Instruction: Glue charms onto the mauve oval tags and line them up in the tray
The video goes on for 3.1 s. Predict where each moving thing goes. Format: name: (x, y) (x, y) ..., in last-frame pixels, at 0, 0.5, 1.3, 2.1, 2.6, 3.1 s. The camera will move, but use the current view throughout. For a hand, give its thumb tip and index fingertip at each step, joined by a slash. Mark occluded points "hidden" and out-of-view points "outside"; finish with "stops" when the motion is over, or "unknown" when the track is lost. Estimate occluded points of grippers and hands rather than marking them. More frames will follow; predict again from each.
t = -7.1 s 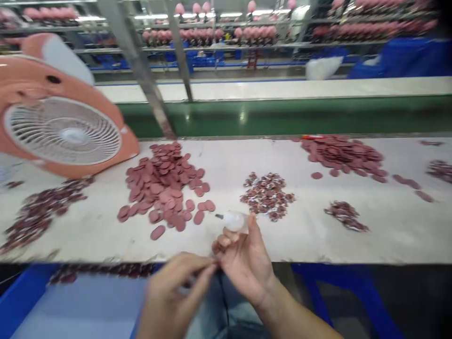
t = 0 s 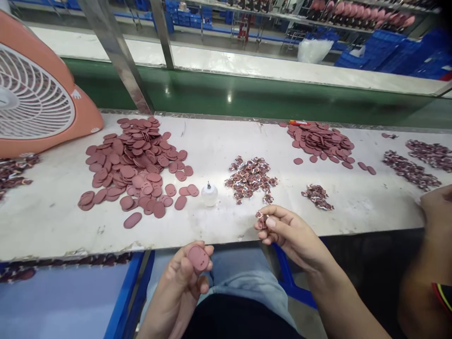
mauve oval tag: (198, 258) (203, 289) (198, 296) (199, 293) (196, 294) (195, 294)
small brown and white charm: (262, 222) (227, 264) (205, 291) (203, 296) (199, 294) (200, 293)
left hand: (191, 254)/(199, 244) (193, 280)/(210, 273) (189, 287)/(205, 300) (192, 282)/(207, 294) (183, 288)/(208, 286) (179, 290)/(203, 288)
right hand: (264, 220)/(257, 218) (228, 272)/(221, 258) (212, 298)/(199, 300) (211, 297)/(202, 316) (206, 295)/(194, 305) (206, 296)/(200, 310)

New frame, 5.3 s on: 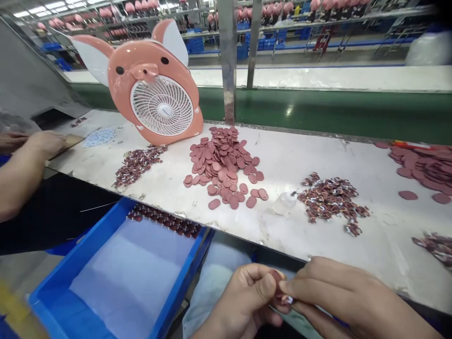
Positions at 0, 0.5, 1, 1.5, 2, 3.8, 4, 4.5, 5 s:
mauve oval tag: (278, 288) (277, 278) (271, 278) (262, 274) (256, 274) (134, 226) (135, 225) (137, 223) hidden
small brown and white charm: (286, 299) (282, 288) (277, 284) (265, 272) (260, 275) (136, 222) (137, 221) (138, 221) hidden
small brown and white charm: hidden hidden (259, 129) (259, 129) (259, 129) (259, 129) (259, 129) (259, 129) (336, 122)
left hand: (272, 273)/(281, 285) (274, 265)/(282, 279) (267, 266)/(278, 279) (252, 257)/(267, 272) (246, 257)/(268, 272) (140, 223)/(136, 222) (142, 223)/(137, 222) (142, 219)/(136, 218) (162, 223)/(154, 215)
right hand: (299, 294)/(289, 308) (297, 292)/(297, 311) (290, 292)/(282, 300) (283, 278)/(268, 266) (268, 280)/(256, 273) unknown

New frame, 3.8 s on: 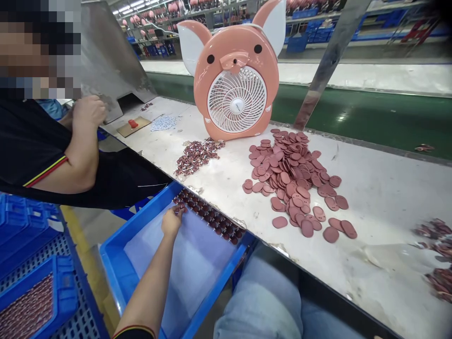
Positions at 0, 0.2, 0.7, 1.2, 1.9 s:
small brown and white charm: (424, 148) (424, 148) (424, 148) outside hidden
mauve oval tag: (280, 222) (280, 222) (280, 222) (280, 222) (316, 246)
left hand: (184, 209)/(180, 207) (185, 209)/(181, 207) (187, 206)/(182, 203) (219, 223)/(213, 212) (313, 245)/(312, 261)

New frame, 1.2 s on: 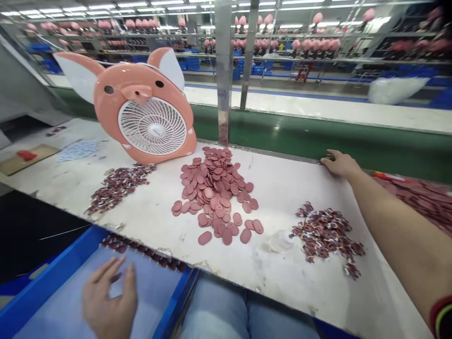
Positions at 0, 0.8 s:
mauve oval tag: (205, 237) (222, 260)
left hand: (143, 264)/(135, 253) (213, 262)/(217, 277)

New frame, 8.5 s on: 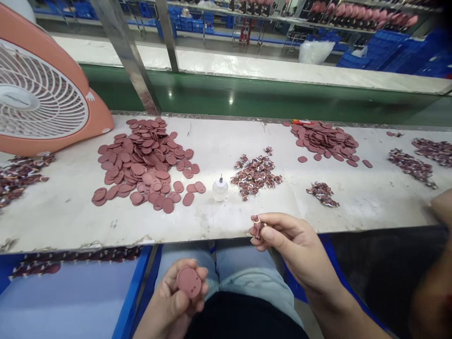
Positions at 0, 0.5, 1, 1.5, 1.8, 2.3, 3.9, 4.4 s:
mauve oval tag: (189, 282) (199, 292) (195, 300) (198, 293) (200, 292) (197, 289) outside (185, 307)
small brown and white charm: (257, 227) (221, 266) (205, 294) (203, 292) (205, 291) (201, 294) hidden (191, 329)
left hand: (190, 289)/(192, 266) (194, 305)/(206, 277) (184, 313)/(205, 295) (190, 300)/(205, 296) (192, 297)/(203, 301) (186, 295)/(199, 297) outside/(190, 338) outside/(194, 296)
right hand: (261, 230)/(255, 220) (225, 281)/(219, 268) (214, 298)/(201, 298) (214, 299)/(204, 311) (215, 298)/(207, 308) (209, 299)/(200, 308) unknown

